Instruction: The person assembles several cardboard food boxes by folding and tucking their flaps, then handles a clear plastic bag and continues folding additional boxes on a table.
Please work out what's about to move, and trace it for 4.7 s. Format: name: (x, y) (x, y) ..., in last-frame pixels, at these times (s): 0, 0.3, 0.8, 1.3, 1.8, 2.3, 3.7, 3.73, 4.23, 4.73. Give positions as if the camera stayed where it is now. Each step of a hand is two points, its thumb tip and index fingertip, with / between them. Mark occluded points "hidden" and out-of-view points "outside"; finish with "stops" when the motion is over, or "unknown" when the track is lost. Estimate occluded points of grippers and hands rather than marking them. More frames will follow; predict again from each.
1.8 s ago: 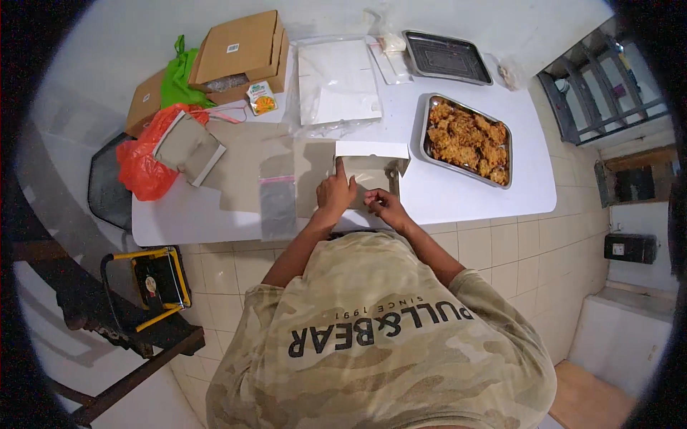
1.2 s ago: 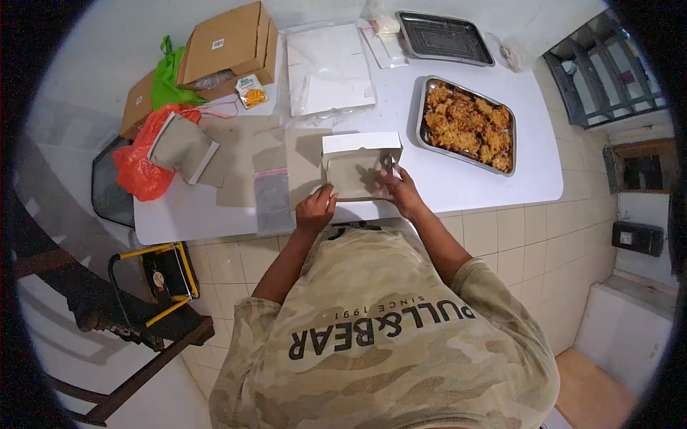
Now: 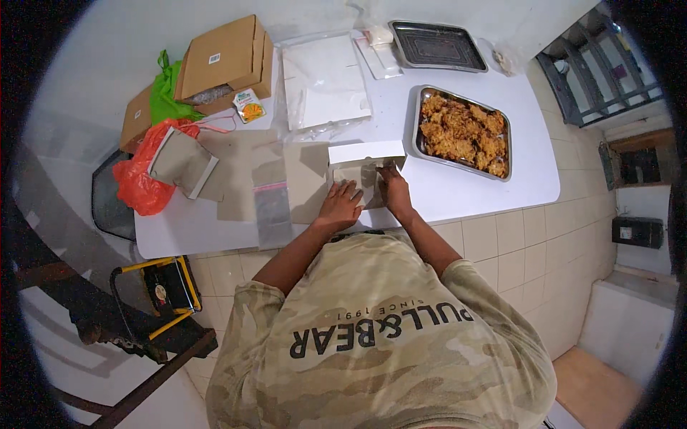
white cardboard food box: (364, 175) (362, 175) (365, 178) (361, 182) (360, 183) (366, 184) (209, 215) (205, 219) (175, 220) (173, 217)
left hand: (360, 208)/(357, 194) (359, 210)/(351, 193) (358, 212)/(352, 193) (365, 215)/(354, 188) (357, 213)/(351, 190) (330, 181)/(322, 169) (184, 233)/(185, 234) (179, 238)/(180, 242) (163, 243)/(165, 248) (219, 232)/(207, 237)
right hand: (383, 184)/(378, 170) (386, 187)/(382, 171) (386, 199)/(388, 192) (365, 216)/(371, 196) (375, 213)/(372, 200) (405, 186)/(417, 162) (385, 202)/(384, 190) (384, 203)/(382, 193) (391, 214)/(390, 205) (351, 191)/(354, 182)

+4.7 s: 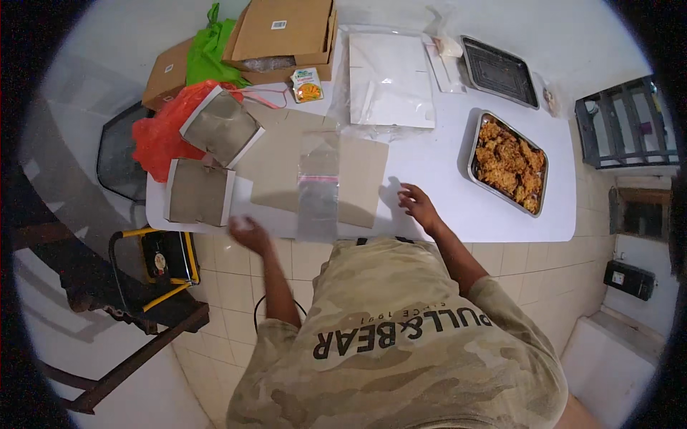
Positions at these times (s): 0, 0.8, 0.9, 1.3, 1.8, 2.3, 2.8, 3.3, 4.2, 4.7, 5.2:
white cardboard food box: (221, 127) (221, 127) (221, 127) (221, 127) (221, 127) (221, 127) (221, 127) (260, 133) (241, 135) stops
clear plastic bags with pink strip: (319, 187) (344, 190) (342, 192) (368, 188) (442, 185) (411, 92) (399, 96) stops
flat cardboard box blank: (318, 167) (318, 167) (318, 167) (318, 167) (312, 172) (322, 166) (337, 174) (349, 180) (371, 191) (374, 191) (389, 191)
left hand: (246, 214)/(231, 217) (349, 200)/(336, 182) (350, 202)/(341, 187) (336, 181)/(330, 176) (315, 155)/(307, 144) (351, 168)/(351, 168) (351, 190)/(345, 186) (278, 170)/(274, 166) (316, 175)/(305, 162) (320, 188)/(312, 171) (367, 190)/(360, 185)
right hand: (399, 198)/(400, 188) (353, 184)/(360, 169) (352, 186)/(355, 172) (383, 202)/(384, 202) (448, 197)/(442, 198) (440, 86)/(439, 88) (390, 181)/(387, 182) (408, 186)/(410, 180) (432, 201)/(438, 188) (430, 194)/(437, 173) (431, 194)/(434, 170)

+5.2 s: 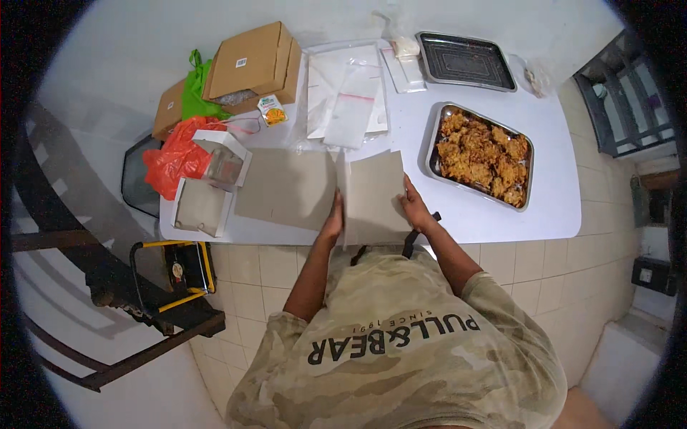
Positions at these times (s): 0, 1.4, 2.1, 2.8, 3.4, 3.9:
flat cardboard box blank: (361, 198) (373, 197) (359, 181) (349, 194) (332, 198) (309, 206)
left hand: (334, 198)/(335, 194) (372, 250)/(360, 224) (333, 234)/(327, 217) (335, 223)/(327, 216) (318, 224)/(326, 215) (307, 233)/(307, 230)
right hand: (399, 198)/(402, 174) (402, 203)/(407, 181) (402, 184)/(410, 161) (403, 199)/(410, 175) (392, 202)/(401, 172) (335, 231)/(327, 211)

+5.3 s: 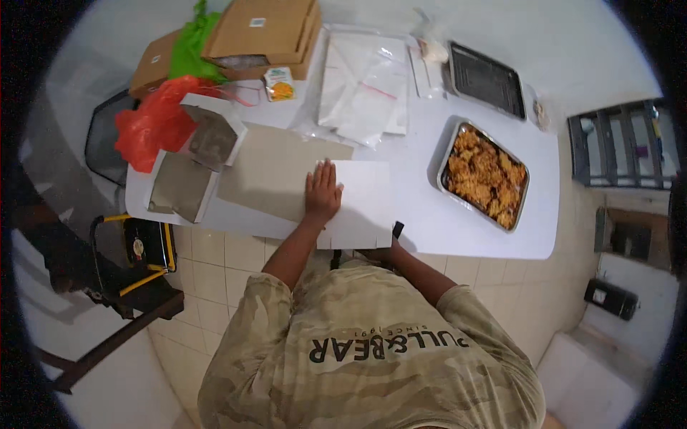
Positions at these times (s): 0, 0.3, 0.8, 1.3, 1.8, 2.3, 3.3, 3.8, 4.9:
flat cardboard box blank: (354, 204) (356, 209) (349, 204) (315, 198) (316, 200) (307, 206) (305, 205) (314, 208) (313, 211)
left hand: (342, 185)/(333, 164) (344, 178)/(332, 157) (346, 237)/(336, 212) (302, 232)/(305, 230) (352, 203)/(346, 184) (341, 206)/(340, 185) (340, 209)/(344, 189) (348, 212)/(356, 194) (352, 206)/(347, 185)
right hand: (357, 245)/(356, 232) (352, 254)/(352, 238) (353, 253)/(346, 237) (359, 228)/(367, 195) (371, 199)/(383, 176) (341, 206)/(349, 183) (358, 252)/(369, 224) (369, 174)/(367, 160) (363, 204)/(360, 181)

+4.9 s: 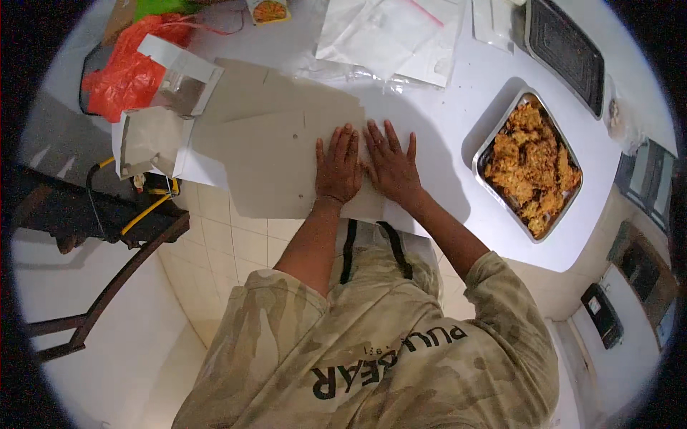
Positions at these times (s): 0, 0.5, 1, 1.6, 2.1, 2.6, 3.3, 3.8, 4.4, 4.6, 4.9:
flat cardboard box blank: (305, 165) (306, 167) (303, 166) (303, 166) (298, 164) (301, 160) (305, 153) (306, 154) (307, 148) (308, 147) (308, 154)
right hand: (369, 162)/(369, 133) (374, 218)/(366, 185) (373, 224)/(363, 212) (376, 221)/(358, 212) (364, 216)/(364, 187) (358, 223)/(358, 196) (366, 209)/(363, 195) (367, 207)/(369, 193) (362, 183)/(370, 165) (343, 199)/(342, 171) (342, 204)/(343, 174)

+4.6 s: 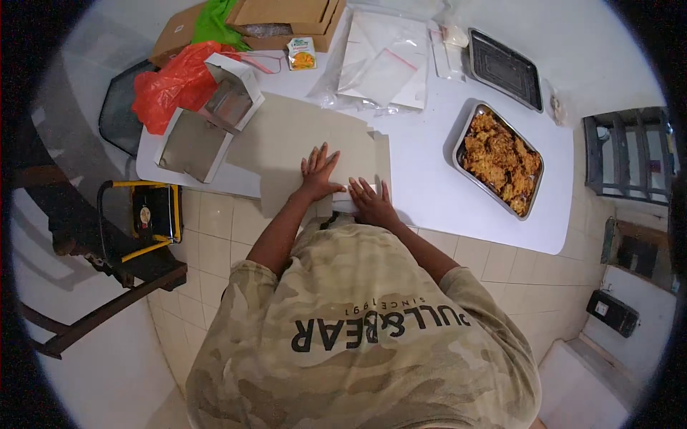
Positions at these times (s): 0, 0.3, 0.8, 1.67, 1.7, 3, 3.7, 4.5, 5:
right hand: (354, 213)/(352, 187) (353, 217)/(354, 189) (362, 222)/(363, 195) (354, 162)/(354, 142) (352, 167)/(353, 146) (344, 139)/(339, 124) (330, 174)/(323, 152) (311, 158)/(306, 132) (309, 165)/(297, 145)

